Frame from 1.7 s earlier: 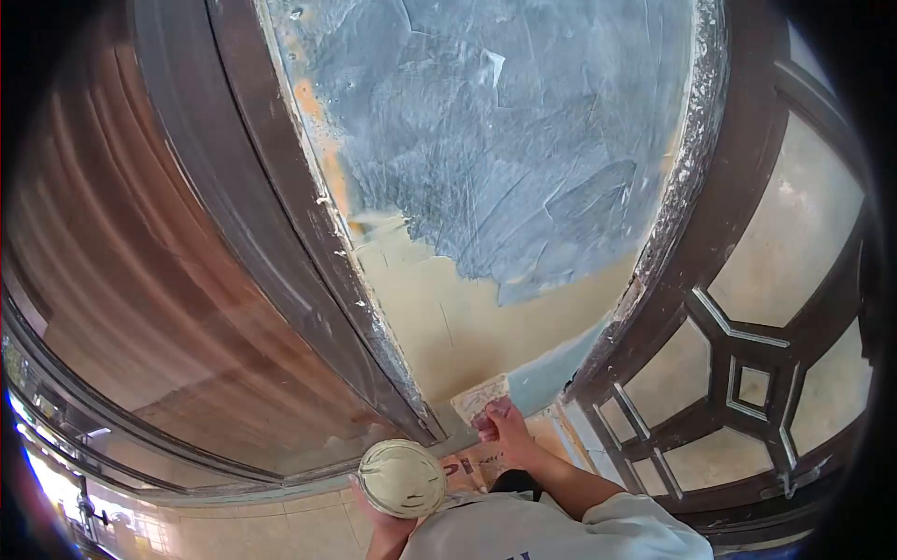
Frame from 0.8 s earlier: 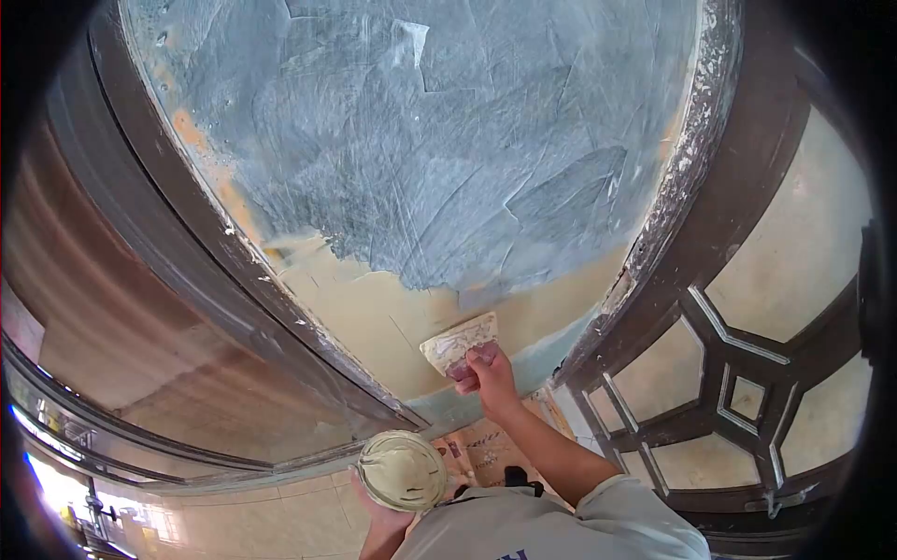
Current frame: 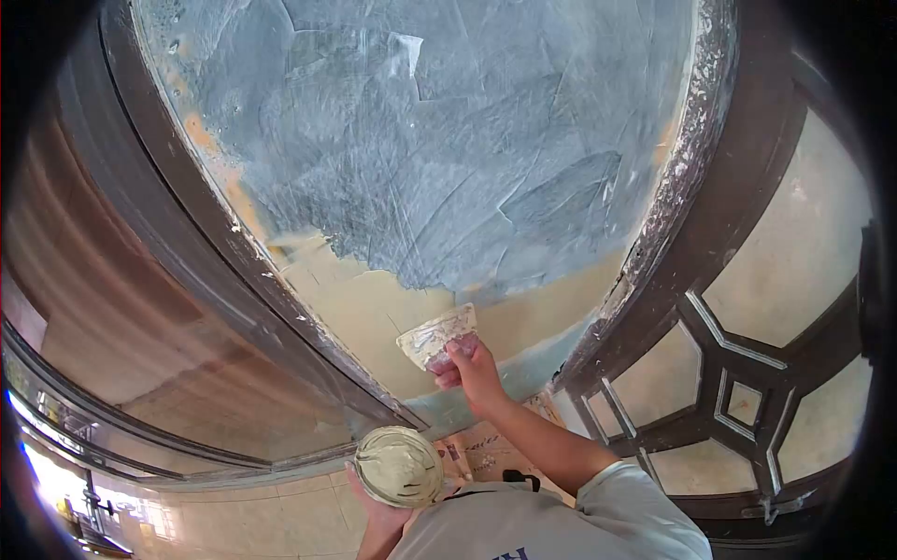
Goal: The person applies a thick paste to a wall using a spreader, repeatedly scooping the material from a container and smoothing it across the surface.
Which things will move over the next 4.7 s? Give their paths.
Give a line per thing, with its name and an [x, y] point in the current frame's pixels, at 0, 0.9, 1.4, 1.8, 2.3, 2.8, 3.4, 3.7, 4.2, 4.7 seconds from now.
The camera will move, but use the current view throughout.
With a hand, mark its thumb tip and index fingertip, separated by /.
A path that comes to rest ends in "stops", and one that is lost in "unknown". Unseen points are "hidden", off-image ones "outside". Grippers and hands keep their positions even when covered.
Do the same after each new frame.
round tub of cream-colored paste: [398, 468] [417, 473] [422, 472] [422, 473] [423, 474] [424, 472] [420, 474] [421, 475] [424, 482] [440, 475]
paste-covered reddish spreader: [439, 339] [452, 336] [456, 343] [457, 357] [441, 351] [432, 330] [439, 347] [457, 360] [472, 381] [443, 318]
left hand: [349, 467]/[387, 441] [374, 476]/[408, 443] [366, 470]/[410, 442] unknown
right hand: [450, 345]/[448, 347] [464, 342]/[460, 344] [468, 348]/[465, 352] [465, 357]/[462, 359] [453, 357]/[448, 361] [446, 338]/[443, 340] [456, 354]/[454, 357] [465, 363]/[462, 367] [481, 386]/[482, 383] [470, 329]/[458, 321]

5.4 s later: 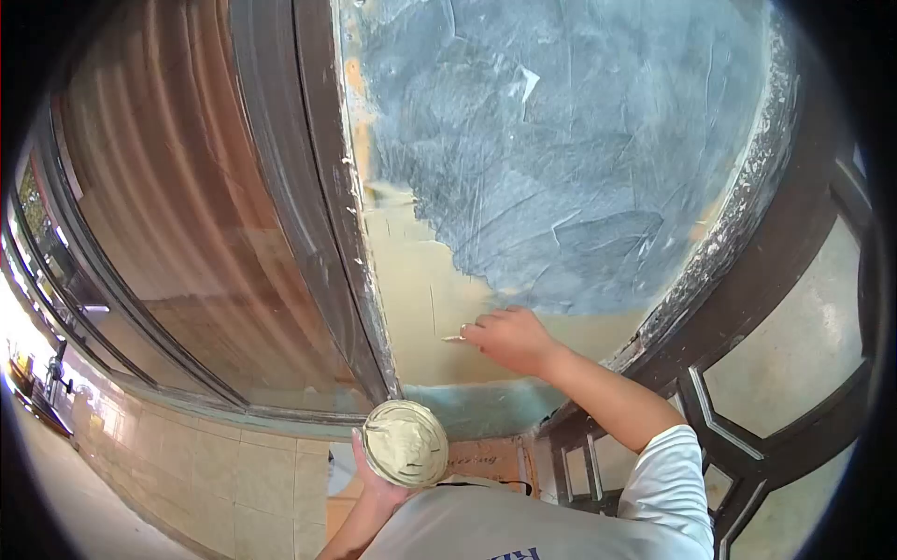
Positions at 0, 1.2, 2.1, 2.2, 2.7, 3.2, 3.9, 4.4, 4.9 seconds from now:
round tub of cream-colored paste: [405, 444] [397, 431] [399, 430] [400, 431] [384, 434] [368, 432] [354, 428] [350, 428] [346, 427]
paste-covered reddish spreader: [457, 337] [476, 298] [439, 338] [441, 315] [432, 240] [403, 242] [365, 213] [390, 157] [400, 167]
left hand: [354, 429]/[404, 411] [345, 414]/[391, 397] [348, 416]/[391, 397] [349, 416]/[392, 398] [334, 417]/[379, 401] [320, 416]/[365, 400] [309, 411]/[351, 395] [302, 407]/[350, 396] [301, 406]/[349, 396]
right hand: [476, 339]/[478, 336] [502, 305]/[496, 295] [465, 342]/[457, 332] [464, 326]/[456, 313] [458, 258]/[456, 244] [434, 247]/[434, 230] [394, 197]/[404, 185] [404, 149]/[409, 133] [420, 158]/[427, 146]

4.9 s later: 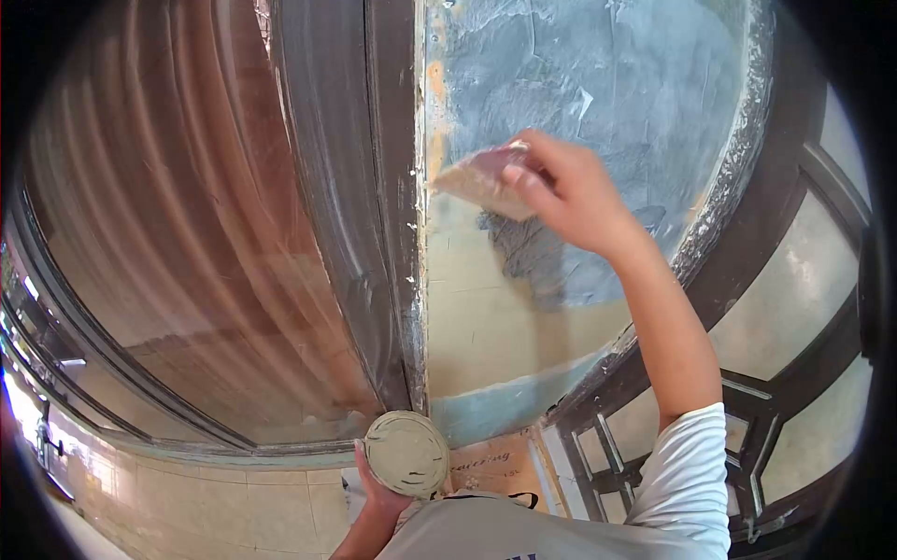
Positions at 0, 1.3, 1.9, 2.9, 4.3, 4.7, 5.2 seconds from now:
round tub of cream-colored paste: [406, 454] [406, 459] [411, 461] [417, 463] [515, 436] [517, 441] [495, 435]
paste-covered reddish spreader: [486, 181] [490, 296] [485, 340] [479, 362] [582, 357] [581, 284] [559, 314]
left hand: [353, 442]/[400, 421] [354, 448]/[396, 427] [360, 451]/[403, 430] [366, 453]/[411, 432] [462, 435]/[499, 404] [468, 441]/[501, 410] [443, 434]/[481, 404]
right hand: [512, 172]/[512, 159] [519, 306]/[510, 295] [506, 343]/[501, 339] [498, 367]/[493, 356] [597, 353]/[590, 343] [600, 285]/[594, 279] [581, 308]/[575, 301]

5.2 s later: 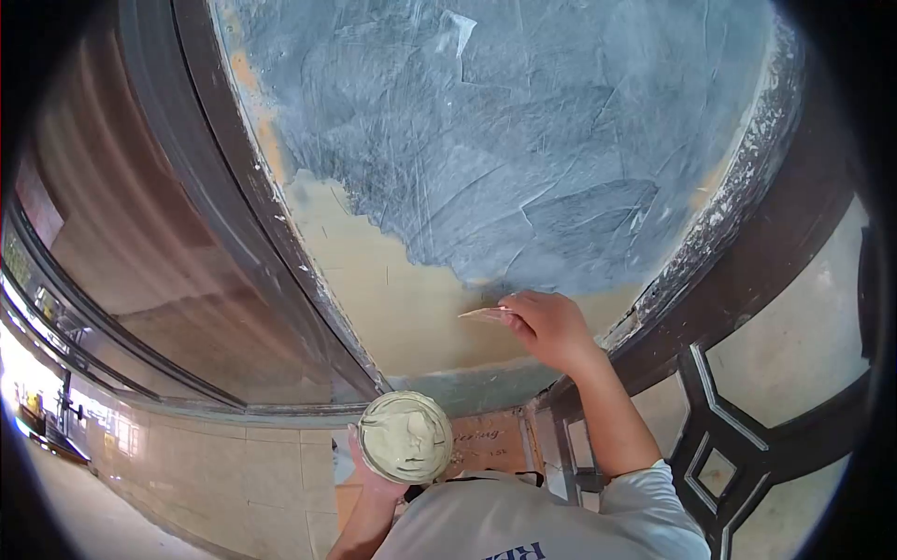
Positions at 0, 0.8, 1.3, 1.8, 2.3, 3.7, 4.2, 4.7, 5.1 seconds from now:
round tub of cream-colored paste: [405, 437] [398, 420] [400, 422] [397, 431] [387, 438] [380, 441] [404, 433] [429, 429] [457, 415]
paste-covered reddish spreader: [486, 314] [509, 294] [525, 286] [492, 319] [502, 294] [466, 336] [449, 387] [534, 338] [519, 380]
left hand: [348, 427]/[395, 401] [346, 403]/[392, 382] [344, 407]/[392, 385] [341, 416]/[392, 393] [330, 425]/[383, 401] [326, 428]/[371, 406] [344, 412]/[401, 393] [363, 412]/[421, 388] [389, 418]/[438, 377]
right hand: [517, 309]/[512, 299] [534, 305]/[536, 294] [551, 302]/[550, 285] [518, 327]/[517, 314] [530, 302]/[531, 289] [491, 338]/[490, 322] [462, 371]/[454, 360] [566, 341]/[559, 331] [547, 399]/[537, 385]

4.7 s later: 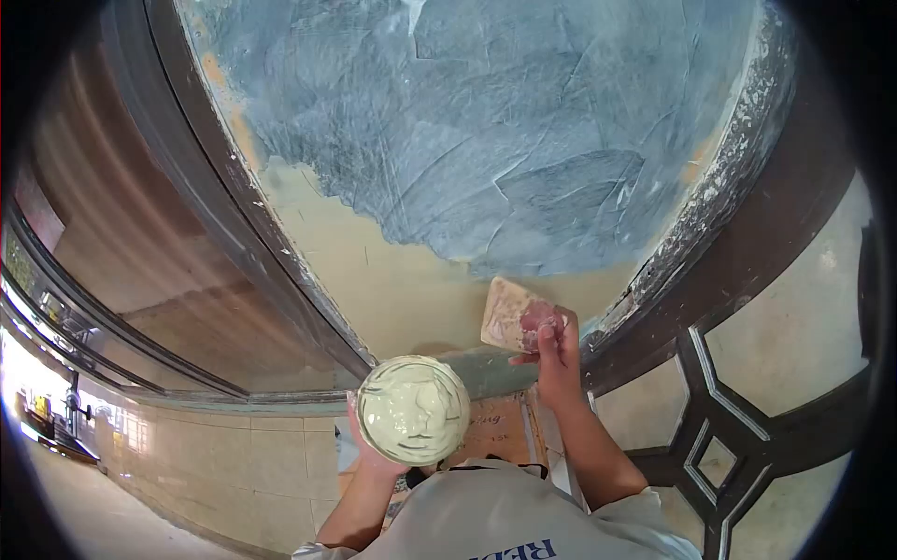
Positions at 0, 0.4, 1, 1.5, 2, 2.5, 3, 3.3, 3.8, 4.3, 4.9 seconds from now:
round tub of cream-colored paste: [412, 410] [439, 396] [487, 398] [468, 414] [407, 424] [380, 413] [382, 402] [388, 399] [392, 398] [384, 398] [368, 402]
paste-covered reddish spreader: [517, 316] [502, 360] [519, 353] [535, 335] [498, 301] [483, 287] [526, 253] [504, 264] [519, 239] [467, 301] [490, 222]
left hand: [346, 393]/[404, 368] [370, 398]/[420, 357] [436, 419]/[472, 366] [409, 412]/[457, 380] [349, 418]/[395, 388] [324, 405]/[367, 378] [328, 392]/[373, 366] [334, 387]/[378, 362] [333, 388]/[380, 358] [331, 386]/[376, 363] [317, 386]/[364, 368]
right hand: [549, 319]/[544, 310] [532, 381]/[520, 365] [534, 391]/[520, 374] [551, 339]/[551, 327] [515, 307]/[519, 294] [504, 290]/[512, 283] [541, 262]/[552, 258] [529, 272]/[536, 263] [538, 256]/[546, 241] [494, 295]/[497, 292] [516, 239]/[523, 225]

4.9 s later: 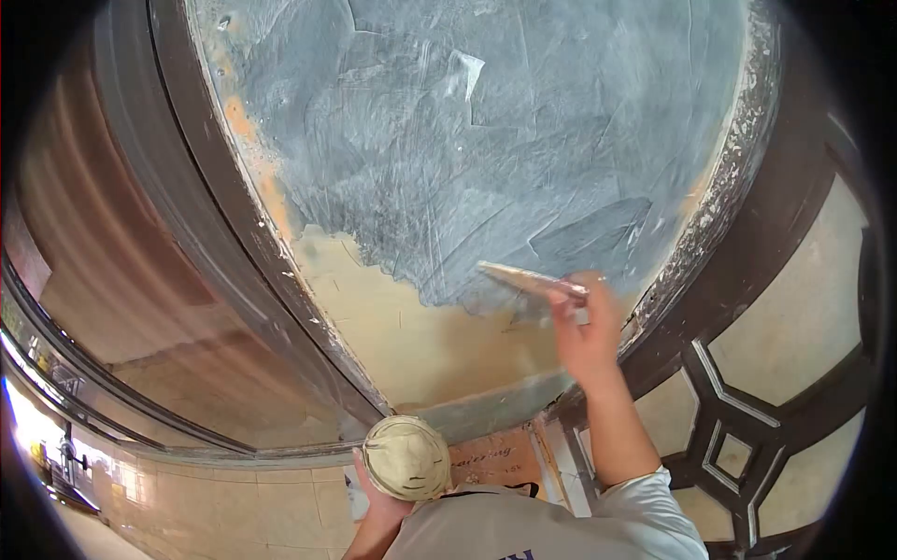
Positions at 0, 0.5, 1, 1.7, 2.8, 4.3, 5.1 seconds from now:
round tub of cream-colored paste: [406, 458] [378, 461] [347, 468] [353, 467] [367, 474] [491, 471] [501, 467]
paste-covered reddish spreader: [530, 281] [520, 297] [490, 299] [452, 350] [456, 438] [595, 330] [579, 371]
left hand: [352, 449]/[397, 425] [327, 451]/[371, 432] [346, 485]/[328, 447] [308, 454]/[344, 436] [370, 489]/[352, 448] [440, 474]/[475, 444] [453, 472]/[485, 441]
right hand: [555, 296]/[561, 282] [543, 310]/[546, 300] [519, 309]/[525, 297] [490, 372]/[485, 354] [471, 443]/[475, 435] [600, 337]/[599, 341] [590, 369]/[589, 373]

